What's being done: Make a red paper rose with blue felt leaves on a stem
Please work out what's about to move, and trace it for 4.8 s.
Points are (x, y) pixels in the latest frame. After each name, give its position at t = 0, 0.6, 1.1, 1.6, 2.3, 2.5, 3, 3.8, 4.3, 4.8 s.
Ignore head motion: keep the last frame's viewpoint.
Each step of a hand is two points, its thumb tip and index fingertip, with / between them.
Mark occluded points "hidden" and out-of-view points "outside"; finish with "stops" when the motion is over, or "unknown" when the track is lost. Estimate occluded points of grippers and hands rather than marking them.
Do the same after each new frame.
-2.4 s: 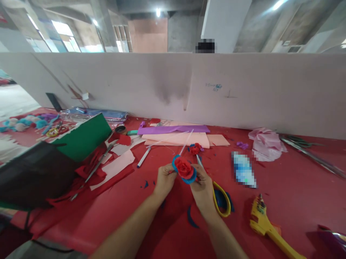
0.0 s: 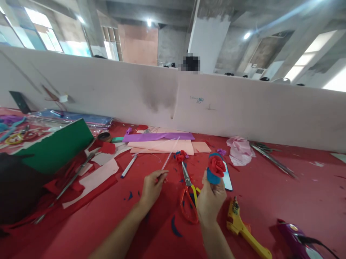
large red paper rose with blue felt: (216, 169) (213, 169) (212, 168) (213, 167) (199, 164) (192, 170) (186, 172) (184, 175) (184, 177) (187, 172)
small red paper rose with blue felt: (181, 156) (181, 156) (181, 156) (178, 158) (168, 161) (168, 170) (168, 174) stops
left hand: (164, 175)/(167, 171) (172, 150)/(180, 150) (176, 152)/(180, 154) (169, 155)/(175, 153) (174, 167)/(169, 160) (172, 172)/(167, 167) (171, 177)/(166, 170) (170, 176)/(166, 170) (169, 176)/(165, 170) (172, 176)/(168, 172)
right hand: (207, 175)/(205, 178) (204, 173)/(202, 178) (205, 173)/(202, 178) (206, 172)/(203, 172) (195, 172)/(192, 173) (187, 176)/(186, 175) (187, 179)/(185, 175) (187, 181)/(184, 175) (187, 182)/(183, 175) (185, 177)/(185, 180)

